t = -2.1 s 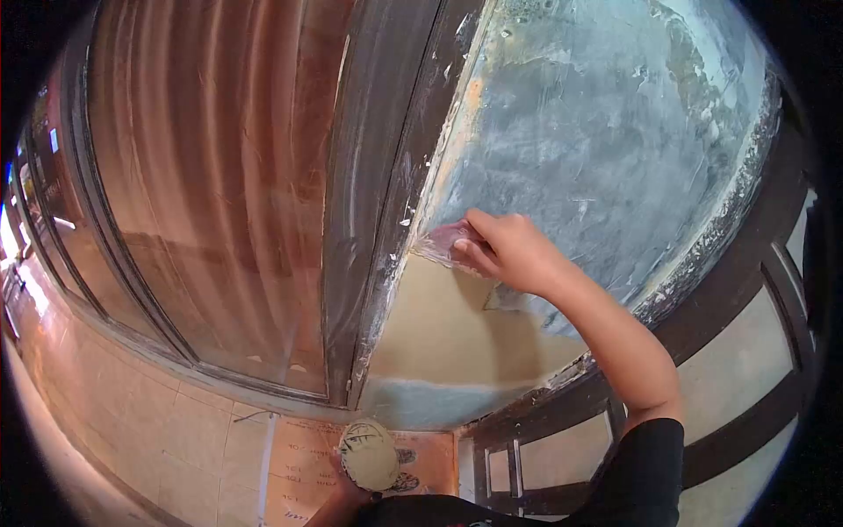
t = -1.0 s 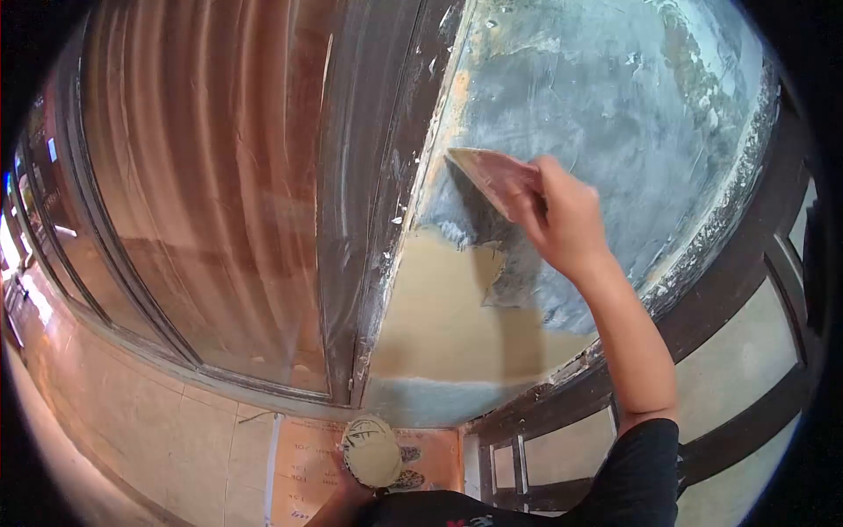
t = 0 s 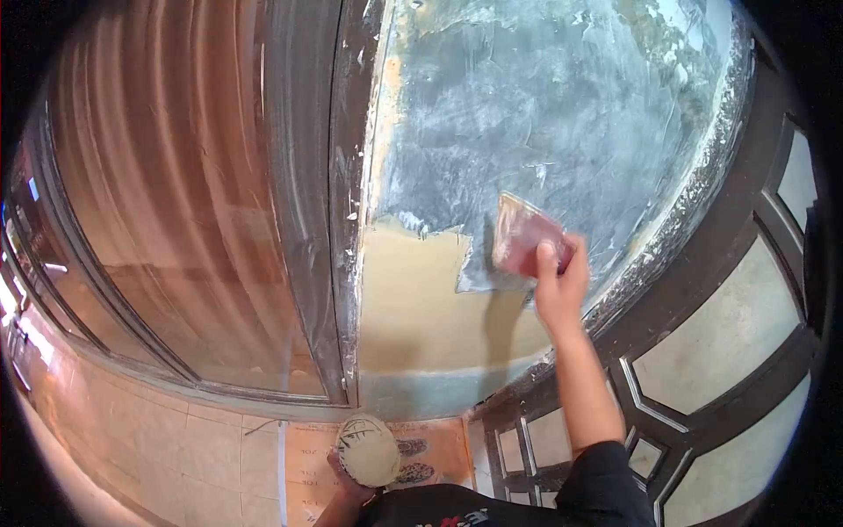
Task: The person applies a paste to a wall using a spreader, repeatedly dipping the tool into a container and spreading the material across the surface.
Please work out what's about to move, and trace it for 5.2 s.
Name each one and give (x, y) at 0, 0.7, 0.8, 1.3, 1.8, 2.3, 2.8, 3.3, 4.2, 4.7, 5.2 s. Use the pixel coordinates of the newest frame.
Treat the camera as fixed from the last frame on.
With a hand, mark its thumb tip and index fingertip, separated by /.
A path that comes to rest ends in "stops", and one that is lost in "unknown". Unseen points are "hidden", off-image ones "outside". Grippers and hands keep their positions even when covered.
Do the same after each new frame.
red plastic spreader: (527, 240) (494, 272) (495, 272) (501, 334) (513, 378) (539, 377) (541, 378) (545, 412) (564, 374) (548, 380) (525, 389)
round tub of beige paste: (367, 451) (373, 452) (375, 449) (397, 432) (471, 425) (499, 421) (515, 419) (529, 429) (519, 424) hidden hidden
left hand: (325, 450)/(365, 428) (330, 447)/(371, 430) (340, 451)/(373, 430) (338, 437)/(382, 403) (414, 435)/(460, 391) (455, 427)/(488, 391) (476, 430)/(505, 389) (496, 441)/(519, 398) (491, 435)/(505, 400) unknown
right hand: (545, 244)/(552, 242) (510, 277)/(515, 272) (512, 277)/(514, 272) (519, 339)/(518, 326) (528, 384)/(516, 384) (550, 383)/(548, 376) (551, 388)/(549, 381) (551, 394)/(536, 391) (580, 378)/(569, 372) (557, 406)/(553, 395) (537, 420)/(535, 409)

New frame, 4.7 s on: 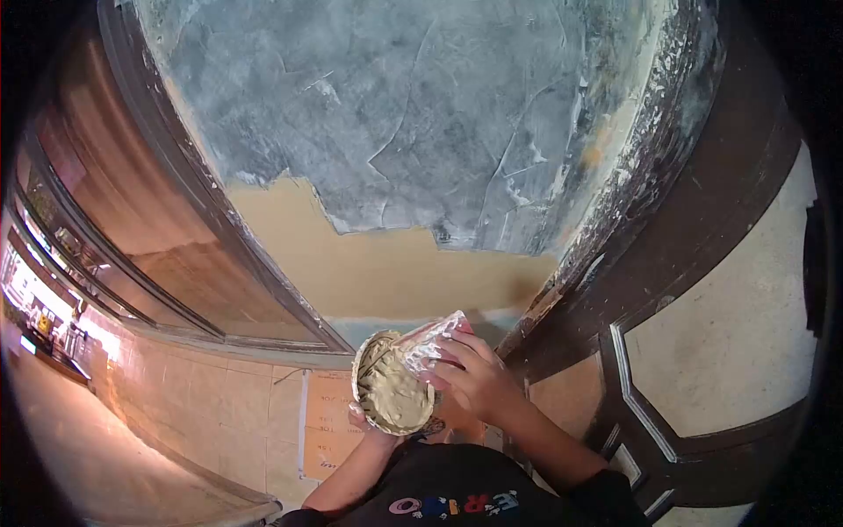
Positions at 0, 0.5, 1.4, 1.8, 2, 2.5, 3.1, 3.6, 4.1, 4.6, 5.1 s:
red plastic spreader: (433, 344) (375, 349) (350, 345) (352, 341) (347, 342) (371, 323) (484, 323) (460, 275) (478, 275) (456, 273) (474, 262)
right hand: (447, 380)/(436, 365) (397, 391)/(375, 376) (369, 378)/(355, 359) (375, 379)/(358, 358) (367, 381)/(347, 361) (387, 350)/(380, 332) (501, 322)/(498, 316) (464, 278)/(467, 275) (479, 276)/(484, 277) (464, 274)/(466, 272) (479, 265)/(484, 268)

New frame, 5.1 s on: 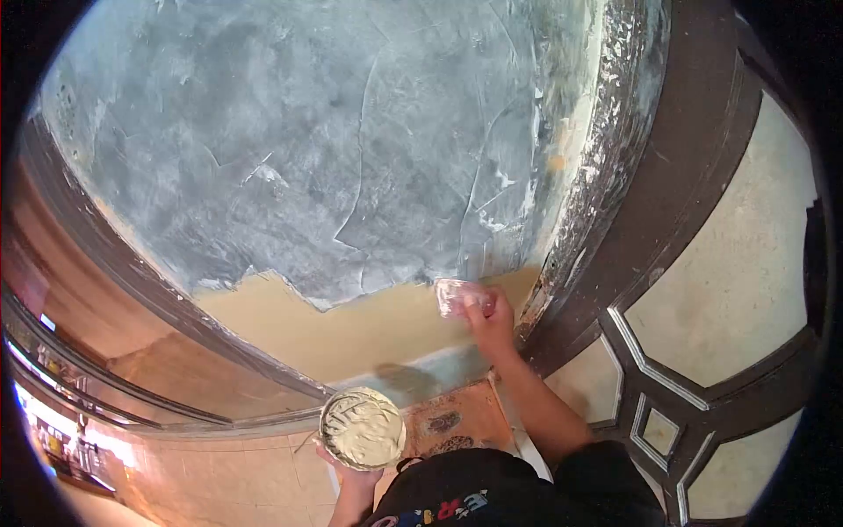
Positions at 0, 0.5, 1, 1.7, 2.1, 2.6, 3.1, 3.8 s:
red plastic spreader: (462, 298) (446, 298) (461, 296) (449, 359) (438, 329) (393, 314) (399, 313) (427, 342)
round tub of beige paste: (362, 428) (364, 430) (360, 434) (351, 431) (346, 430) (323, 428) stops
right hand: (468, 299)/(474, 299) (455, 298)/(461, 296) (467, 294)/(472, 293) (462, 352)/(464, 339) (453, 338)/(454, 321) (411, 320)/(405, 323) (417, 320)/(420, 315) (439, 344)/(438, 344)

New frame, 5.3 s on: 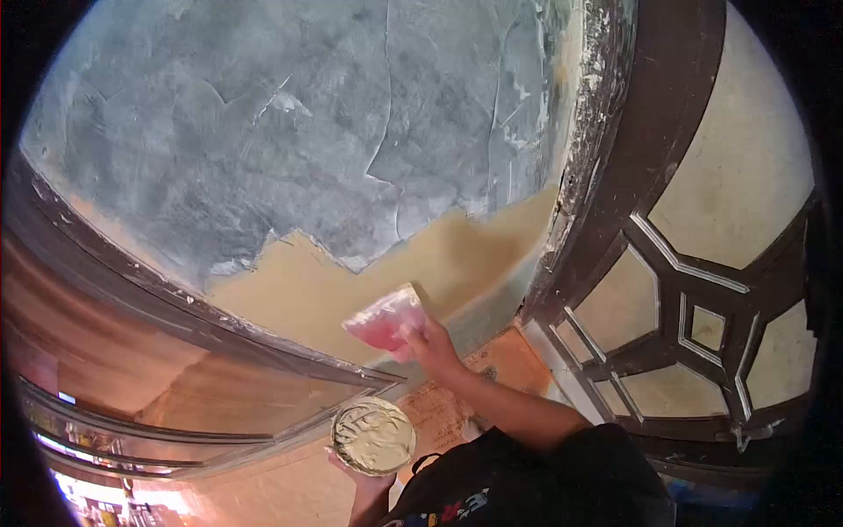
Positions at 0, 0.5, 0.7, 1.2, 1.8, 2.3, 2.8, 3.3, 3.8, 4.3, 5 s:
red plastic spreader: (387, 321) (407, 359) (450, 350) (480, 301) (519, 292) (534, 269) (527, 298) (515, 298) (512, 304) (495, 297) (481, 304)
round tub of beige paste: (373, 436) (383, 440) (396, 438) (453, 406) (480, 375) (491, 347) (480, 362) (492, 374) (485, 383) (478, 380) (460, 368)
left hand: (326, 449)/(357, 416) (378, 457)/(367, 424) (348, 456)/(381, 419) (401, 428)/(437, 388) (429, 411)/(456, 355) (437, 381)/(466, 323) (425, 398)/(452, 336) (438, 409)/(470, 347) (437, 412)/(464, 355) (460, 411)/(454, 350) (442, 405)/(442, 343)
right hand: (405, 330)/(400, 318) (419, 361)/(417, 353) (462, 353)/(457, 348) (492, 295)/(491, 298) (536, 290)/(535, 286) (558, 293)/(557, 284) (551, 321)/(548, 311) (535, 316)/(534, 303) (528, 314)/(528, 298) (500, 300)/(510, 284) (494, 309)/(495, 300)

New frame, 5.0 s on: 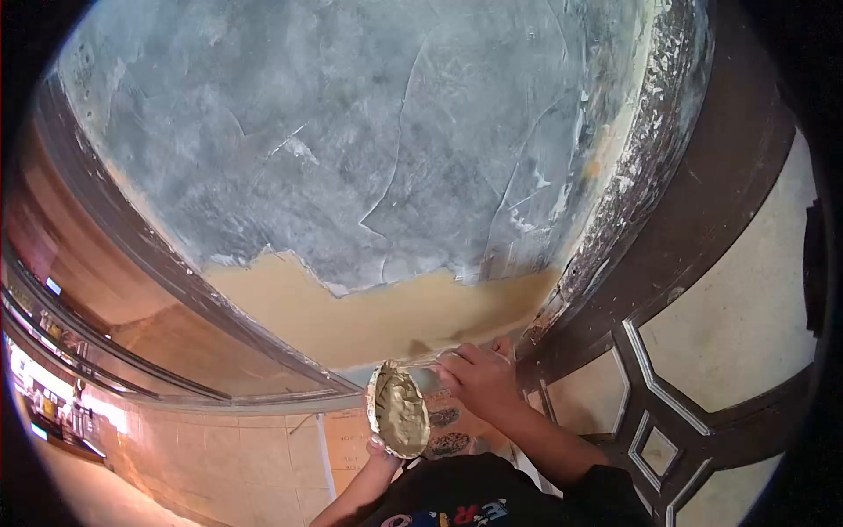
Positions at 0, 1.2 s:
red plastic spreader: (435, 364) (424, 300)
round tub of beige paste: (398, 410) (371, 412)
left hand: (367, 436)/(394, 382) (325, 418)/(361, 390)
right hand: (445, 372)/(448, 365) (444, 305)/(437, 303)

